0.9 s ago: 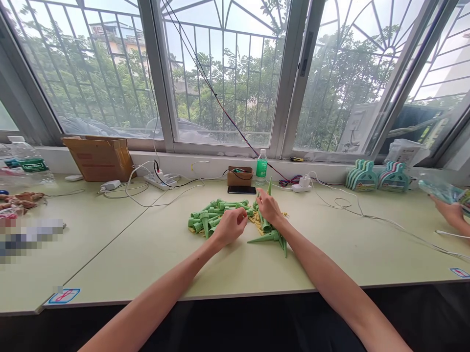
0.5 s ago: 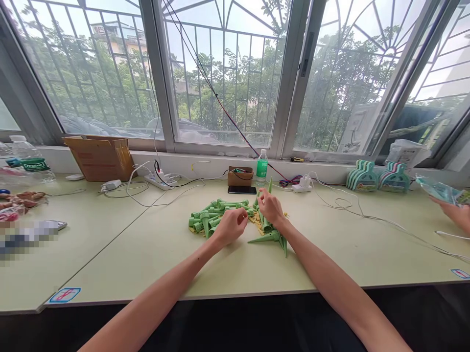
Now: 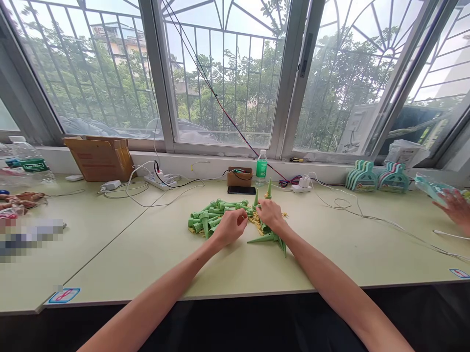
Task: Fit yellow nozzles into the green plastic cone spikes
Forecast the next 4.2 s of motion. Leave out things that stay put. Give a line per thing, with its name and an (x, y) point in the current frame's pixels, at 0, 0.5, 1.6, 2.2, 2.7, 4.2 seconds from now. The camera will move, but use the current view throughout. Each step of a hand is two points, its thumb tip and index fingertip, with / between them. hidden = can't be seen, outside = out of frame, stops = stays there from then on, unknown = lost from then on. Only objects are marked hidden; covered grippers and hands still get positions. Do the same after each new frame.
left hand: (248, 219)/(247, 223) (248, 219)/(247, 224) (245, 214)/(243, 202) (241, 207)/(237, 194) (239, 203)/(236, 197) (242, 202)/(237, 202)
right hand: (258, 208)/(259, 208) (256, 212)/(259, 209) (248, 204)/(250, 204) (248, 204)/(246, 203) (243, 214)/(247, 219) (242, 227)/(242, 228)

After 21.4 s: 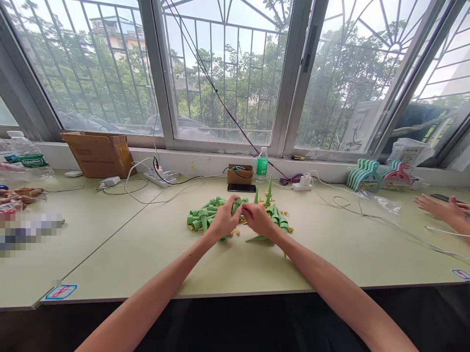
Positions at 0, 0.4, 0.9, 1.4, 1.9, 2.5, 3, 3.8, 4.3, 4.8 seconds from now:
green plastic cone spike: (236, 204) (236, 204) (237, 204) (237, 205) (236, 205) (237, 206) (237, 205) (237, 208) (235, 212) (238, 218)

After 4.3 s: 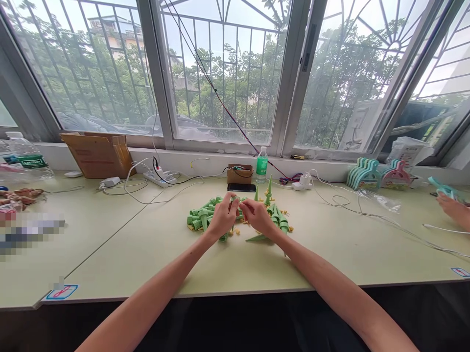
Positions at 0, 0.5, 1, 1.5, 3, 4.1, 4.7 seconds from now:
right hand: (241, 205)/(241, 213) (242, 203)/(247, 215) (241, 204)/(245, 212) (244, 202)/(250, 217) (242, 204)/(242, 204) (244, 203)/(250, 215) (243, 203)/(248, 213)

